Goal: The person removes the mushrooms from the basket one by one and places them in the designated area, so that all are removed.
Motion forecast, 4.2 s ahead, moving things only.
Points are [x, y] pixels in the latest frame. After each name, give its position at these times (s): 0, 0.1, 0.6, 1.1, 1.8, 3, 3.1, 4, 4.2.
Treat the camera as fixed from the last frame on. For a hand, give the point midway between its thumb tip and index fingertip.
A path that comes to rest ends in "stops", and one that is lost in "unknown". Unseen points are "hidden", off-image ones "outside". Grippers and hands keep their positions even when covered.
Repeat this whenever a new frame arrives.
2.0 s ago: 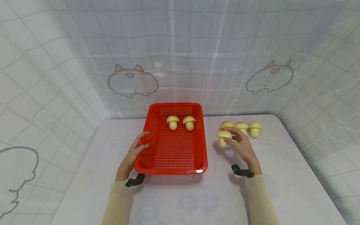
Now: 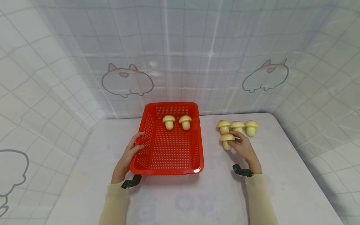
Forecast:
right hand: [225, 137] [225, 138] [226, 138] [226, 138] [231, 136] [214, 127] [208, 126] [181, 120] [174, 120]

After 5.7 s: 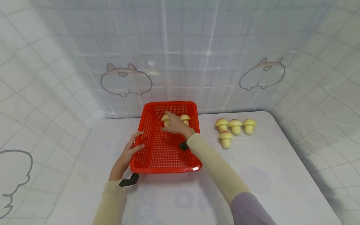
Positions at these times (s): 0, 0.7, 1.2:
yellow toy mushroom: [166, 120] [157, 124] hidden

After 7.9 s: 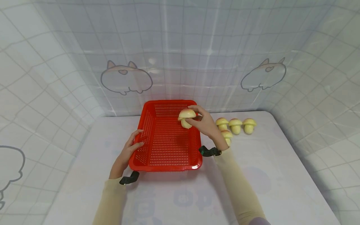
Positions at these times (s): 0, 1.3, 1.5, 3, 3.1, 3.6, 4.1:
yellow toy mushroom: [187, 117] [210, 121] [212, 123] [244, 134] [245, 135] [243, 139] [242, 137]
right hand: [181, 114] [206, 120] [209, 121] [242, 132] [242, 133] stops

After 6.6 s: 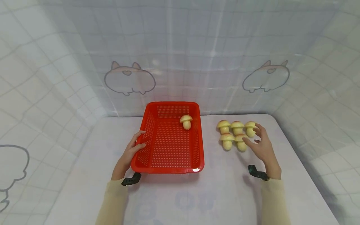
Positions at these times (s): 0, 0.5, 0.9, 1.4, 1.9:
right hand: [246, 131] [224, 130] [206, 126] [187, 117] [172, 117]

